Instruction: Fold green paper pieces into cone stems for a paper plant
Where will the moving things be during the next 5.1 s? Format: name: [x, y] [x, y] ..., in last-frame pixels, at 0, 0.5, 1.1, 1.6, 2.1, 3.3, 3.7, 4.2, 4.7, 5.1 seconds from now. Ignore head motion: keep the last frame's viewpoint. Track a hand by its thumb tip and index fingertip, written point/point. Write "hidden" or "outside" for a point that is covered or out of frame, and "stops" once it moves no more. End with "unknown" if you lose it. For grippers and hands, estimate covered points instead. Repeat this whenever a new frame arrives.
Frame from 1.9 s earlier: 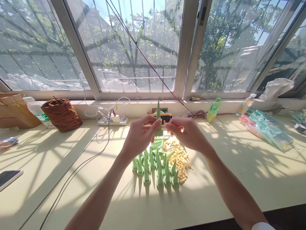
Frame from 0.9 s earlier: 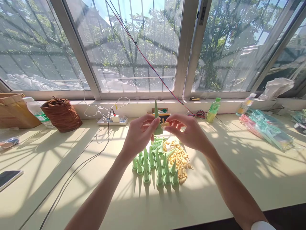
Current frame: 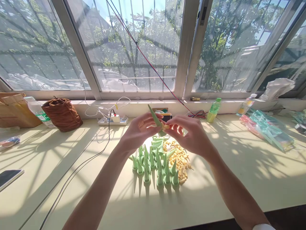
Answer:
left hand: [164, 131]/[164, 117] [163, 131]/[164, 121] [164, 131]/[163, 122] [164, 134]/[166, 129] [163, 133]/[165, 129] [163, 130]/[164, 131] [163, 130]/[164, 124] stops
right hand: [166, 131]/[166, 130] [166, 134]/[167, 134] [167, 131]/[168, 132] [165, 133]/[167, 136] [166, 133]/[169, 137] [165, 130]/[171, 139] [164, 129]/[172, 138] [160, 133]/[173, 142] stops

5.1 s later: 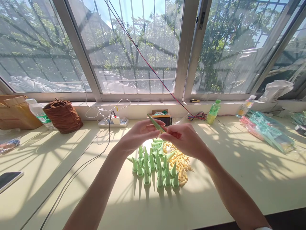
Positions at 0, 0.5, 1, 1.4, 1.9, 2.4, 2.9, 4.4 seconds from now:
green cone: [157, 125] [156, 126] [157, 125] [158, 126] [158, 127] [157, 126] [162, 133] [184, 143]
left hand: [161, 133]/[165, 124] [164, 130]/[164, 126] [164, 130]/[165, 130] [164, 130]/[164, 132] [165, 130]/[164, 133] [165, 129]/[163, 129] [170, 136]/[166, 138] [174, 143]/[173, 144]
right hand: [159, 136]/[173, 143] [166, 125]/[170, 136] [165, 126]/[171, 137] [165, 126]/[173, 138] [164, 126]/[173, 138] [165, 124]/[172, 137] [163, 128]/[166, 128] [186, 136]/[186, 138]

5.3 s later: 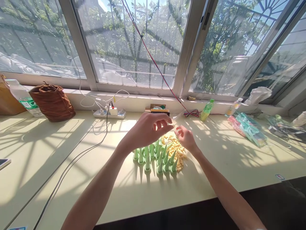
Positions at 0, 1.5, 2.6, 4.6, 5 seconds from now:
green cone: hidden [163, 107] [174, 119] [168, 113] [164, 111]
left hand: [173, 126]/[172, 128] [168, 118]/[164, 114] [174, 123]/[177, 122] [171, 120]/[170, 120] [169, 117]/[168, 117]
right hand: [175, 131]/[176, 130] [165, 121]/[163, 112] [177, 112]/[173, 105] [165, 137]/[165, 134] [169, 128]/[168, 128]

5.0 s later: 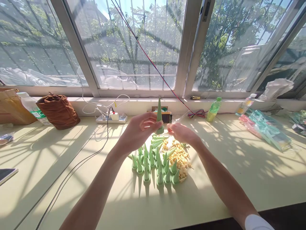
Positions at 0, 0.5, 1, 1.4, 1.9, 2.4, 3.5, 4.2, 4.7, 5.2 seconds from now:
green cone: [159, 118] [158, 117] [159, 118] [160, 117] [162, 117] [165, 117] [164, 117] [162, 117] [160, 118] [166, 117]
left hand: [165, 125]/[164, 125] [163, 122]/[163, 123] [165, 123]/[166, 122] [166, 126]/[167, 120] [167, 126]/[168, 119] [169, 129]/[172, 119] [168, 128]/[169, 121] [168, 127]/[168, 121] [166, 122]/[167, 127] [169, 127]/[170, 119]
right hand: [170, 133]/[170, 133] [173, 124]/[172, 125] [173, 125]/[172, 125] [173, 124]/[169, 120] [174, 124]/[170, 126] [174, 122]/[177, 134] [171, 124]/[172, 130] [170, 127]/[168, 117] [172, 127]/[168, 126] [171, 125]/[173, 132]

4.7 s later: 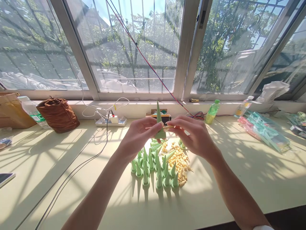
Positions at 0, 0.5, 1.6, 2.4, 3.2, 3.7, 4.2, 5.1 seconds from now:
green cone: [159, 121] [165, 120] [166, 133] [161, 124] [166, 123] [164, 130] [165, 128] [164, 130]
small yellow peg: [166, 127] [169, 127] [169, 126] [169, 124] [172, 122] [169, 125] hidden hidden
left hand: [165, 125]/[165, 129] [167, 130]/[169, 122] [168, 134]/[169, 121] [157, 117]/[167, 138] [170, 132]/[171, 124] [165, 125]/[168, 141] [170, 133]/[164, 125] [165, 124]/[168, 137]
right hand: [171, 129]/[167, 129] [169, 128]/[172, 134] [171, 124]/[173, 134] [173, 123]/[172, 130] [173, 119]/[179, 131] [172, 124]/[174, 132] [171, 121]/[179, 134] [170, 123]/[176, 134]

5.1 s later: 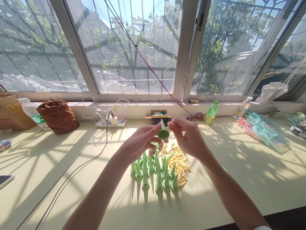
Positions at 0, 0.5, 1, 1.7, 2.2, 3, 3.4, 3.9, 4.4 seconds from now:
green cone: [164, 132] [165, 120] [164, 129] [164, 122] [164, 131] [167, 122] [165, 131] [166, 126] [162, 130]
left hand: [164, 125]/[167, 138] [168, 130]/[167, 122] [165, 127]/[165, 142] [167, 130]/[164, 125] [164, 125]/[169, 137] [163, 123]/[165, 130] [167, 130]/[168, 138] [169, 133]/[166, 122] [165, 126]/[163, 116]

